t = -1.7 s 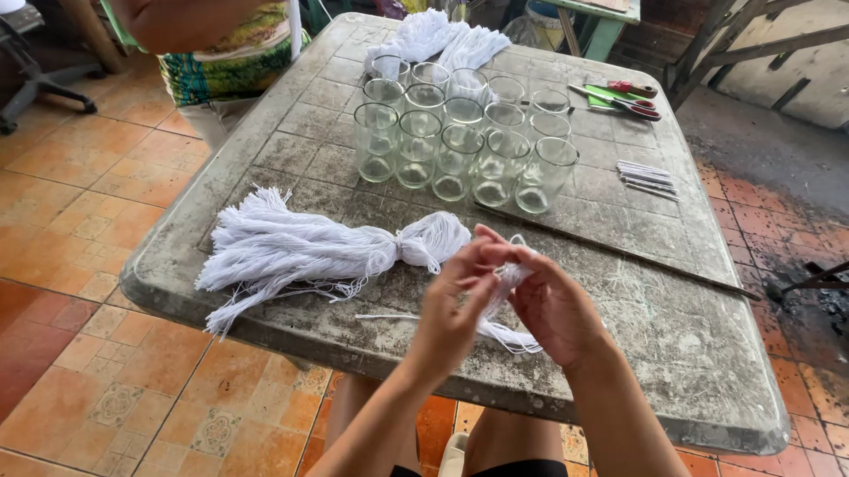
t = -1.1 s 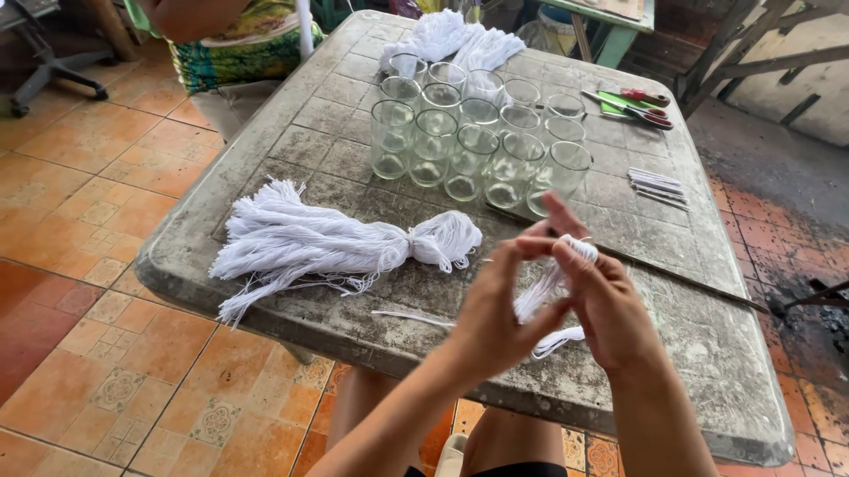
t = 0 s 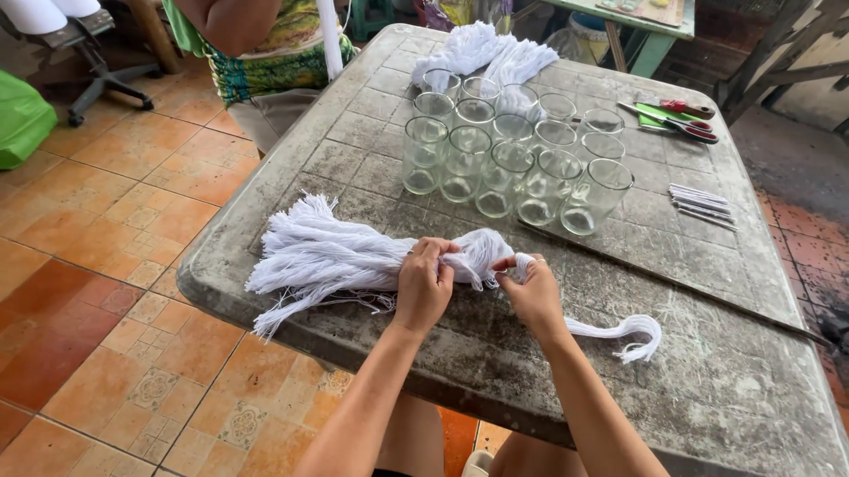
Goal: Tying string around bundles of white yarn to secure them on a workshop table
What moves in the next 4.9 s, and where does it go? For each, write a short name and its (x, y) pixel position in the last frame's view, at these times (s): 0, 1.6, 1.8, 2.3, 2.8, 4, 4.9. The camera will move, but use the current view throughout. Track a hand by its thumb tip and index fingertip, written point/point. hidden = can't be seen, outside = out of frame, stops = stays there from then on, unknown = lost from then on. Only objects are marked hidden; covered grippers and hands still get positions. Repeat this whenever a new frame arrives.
small white yarn bundle: (584, 329) (602, 337) (568, 330) (616, 340) (675, 352) (567, 362) (568, 363)
white string strand: hidden hidden (525, 279) (569, 287) (630, 298) (560, 326) (559, 327)
left hand: (442, 266)/(457, 255) (487, 282)/(487, 278) (483, 279)/(484, 276) (473, 279)/(483, 274) (587, 334)/(599, 289) (424, 344)/(414, 341) (440, 315)/(431, 314)
right hand: (496, 279)/(495, 270) (501, 277)/(503, 287) (562, 275)/(556, 285) unknown

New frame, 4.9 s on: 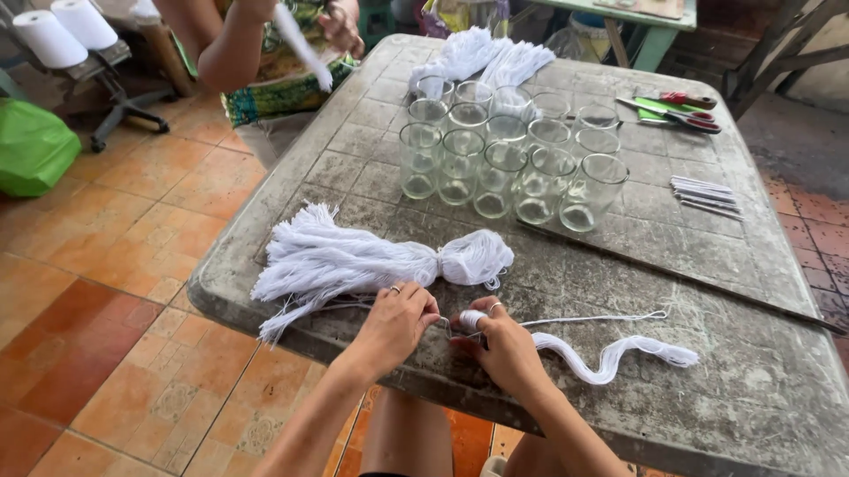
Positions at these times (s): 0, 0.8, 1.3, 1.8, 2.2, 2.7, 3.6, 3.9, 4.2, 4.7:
small white yarn bundle: (568, 355) (600, 344) (647, 339) (640, 327) (624, 311) (631, 297) (663, 350) (601, 303) (598, 319) (569, 324)
white string strand: (557, 319) (461, 301) (520, 307) (524, 326) (548, 324) (529, 307) (541, 328) (521, 329) (529, 322) (516, 330)
left hand: (438, 313)/(430, 312) (335, 259)/(331, 253) (388, 313)/(385, 300) (447, 296)/(448, 283) (593, 271)/(586, 205) (560, 271)/(569, 228) (451, 327)/(448, 303) (581, 265)/(573, 229) (576, 236)/(566, 235) (549, 238)/(549, 235)
right hand: (456, 344)/(461, 329) (593, 306)/(589, 304) (649, 287)/(648, 286) (619, 286)/(619, 267) (568, 243)/(574, 232) (629, 217)/(640, 212) (640, 291)/(642, 282) (572, 238)/(572, 224) (565, 232)/(571, 222) (525, 267)/(528, 273)

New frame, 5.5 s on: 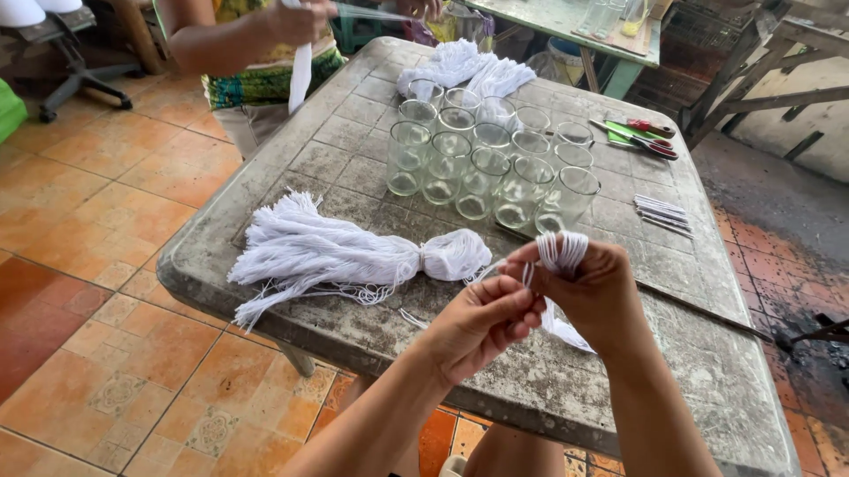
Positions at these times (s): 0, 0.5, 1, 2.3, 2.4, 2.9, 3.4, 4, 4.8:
small white yarn bundle: (552, 311) (539, 332) (529, 330) (501, 342) stops
white string strand: (480, 276) (421, 300) (474, 299) (472, 344) (470, 348) (468, 349) (469, 372) (474, 354) (477, 358)
left hand: (524, 297)/(530, 289) (513, 275)/(515, 262) (526, 305)/(519, 302) (482, 281)/(481, 286) (480, 280)/(478, 285) (469, 278)/(467, 287) (475, 291)/(469, 284) (477, 278)/(474, 283) (477, 282)/(476, 288)
right hand: (509, 268)/(509, 255) (516, 280)/(518, 275) (512, 270)/(517, 267) (486, 290)/(487, 293) (490, 288)/(486, 296) (490, 296)/(486, 299) (480, 296)/(480, 291) stops

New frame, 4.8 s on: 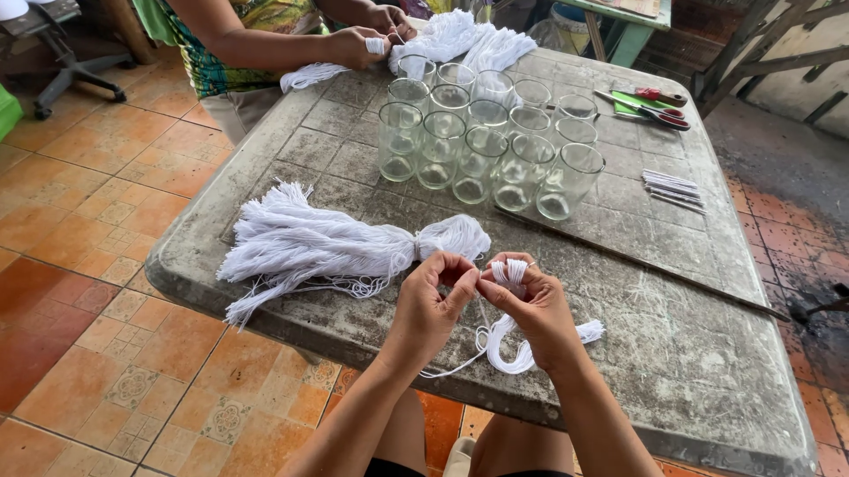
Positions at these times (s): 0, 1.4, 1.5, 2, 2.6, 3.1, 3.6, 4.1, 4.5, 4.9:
white string strand: (475, 351) (478, 346) (477, 346) (470, 371) (470, 371) (470, 372) (471, 372) (475, 371) (474, 372) (481, 362)
left hand: (473, 271)/(473, 278) (484, 276)/(482, 282) (481, 274)/(477, 282) (470, 264)/(467, 272) (471, 265)/(467, 273) (469, 266)/(466, 274) (468, 265)/(465, 272) (468, 267)/(466, 276) (472, 273)/(472, 285) (474, 284)/(473, 295)
right hand: (479, 284)/(482, 282) (491, 285)/(493, 281) (501, 276)/(493, 274) (487, 280)/(478, 284) (488, 286)/(480, 285) (487, 281)/(478, 274) (486, 282)/(481, 277) (482, 280)/(481, 282) (484, 282)/(486, 281) (491, 279)/(492, 279)

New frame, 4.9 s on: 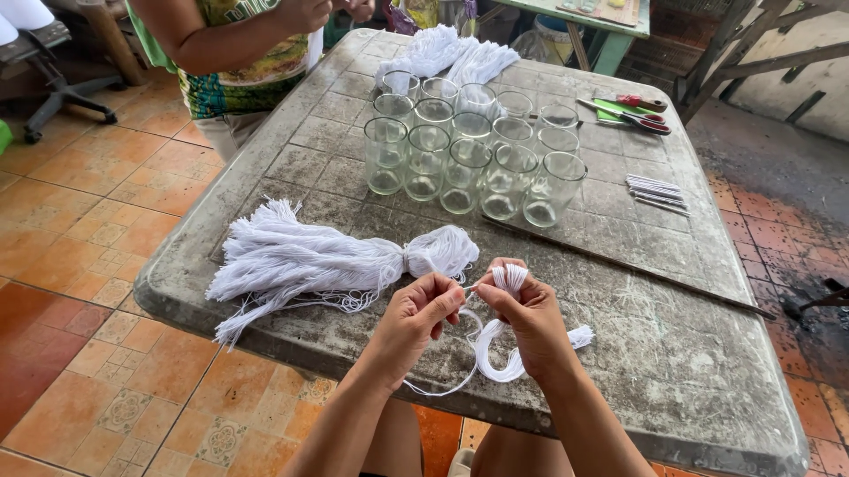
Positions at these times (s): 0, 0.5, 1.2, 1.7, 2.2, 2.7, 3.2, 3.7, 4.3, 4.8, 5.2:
small white yarn bundle: (484, 342) (479, 359) (476, 351) (470, 352) (470, 348) (481, 350) (485, 346) (491, 335) (560, 249) (514, 280) (595, 286)
white string strand: (470, 371) (446, 361) (447, 365) (451, 365) (453, 364) (464, 368) (467, 370) (467, 368) (494, 256) hidden hidden
left hand: (460, 293)/(460, 305) (455, 286)/(455, 296) (454, 291)/(454, 299) (469, 305)/(468, 312) (461, 298)/(462, 302) (471, 303)/(464, 310) (471, 290)/(464, 302) (479, 305)/(492, 304) (379, 329)/(389, 340) (530, 300)/(519, 255) (423, 323)/(433, 323)
right hand: (476, 288)/(478, 288) (472, 290)/(460, 297) (465, 302)/(466, 303) (478, 303)/(481, 301) (476, 307)/(474, 320) (479, 310)/(461, 314) (497, 290)/(465, 298) (505, 274)/(486, 255) (624, 157)/(613, 157) (516, 253)/(501, 240) (758, 203)/(753, 206)

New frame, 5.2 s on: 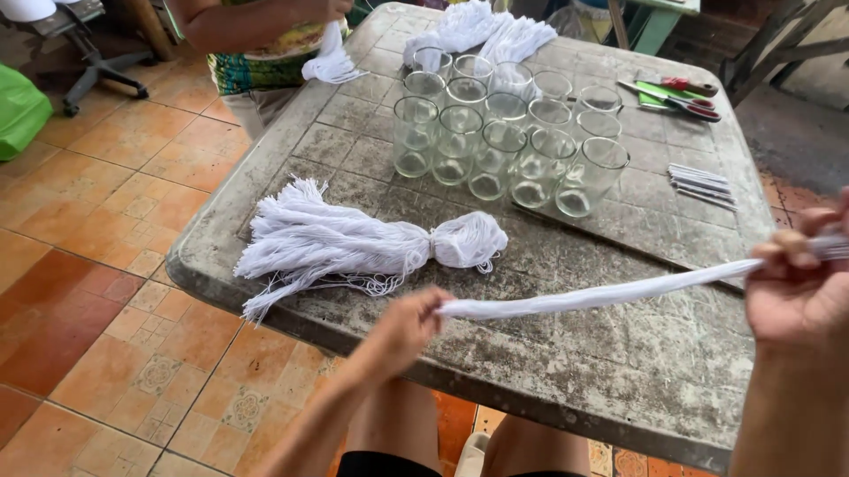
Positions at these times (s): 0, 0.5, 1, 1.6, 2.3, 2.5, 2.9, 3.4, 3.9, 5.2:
small white yarn bundle: (637, 288) (559, 281) (561, 284) (651, 294) (680, 313) (702, 369) (647, 345) (573, 336) (574, 334) (589, 341)
white string strand: hidden hidden (472, 222) (604, 255) (613, 262) (560, 312) (514, 339) (559, 343) (561, 342) (450, 278)
left hand: (449, 314)/(459, 314) (447, 218)/(444, 221) (468, 220)/(467, 223) (484, 258)/(471, 215) (510, 284)/(529, 248) (441, 303)/(452, 278) (433, 320)/(428, 311) (424, 302)/(422, 300) (452, 292)/(449, 292) (317, 230)/(316, 232)
right hand: (836, 206)/(829, 209) (472, 218)/(468, 206) (473, 226)/(473, 217) (719, 253)/(724, 251) (717, 245)/(727, 244) (709, 296)/(715, 292) (535, 323)/(534, 296) (451, 307)/(456, 310) (455, 302)/(459, 298) (599, 337)/(603, 353)

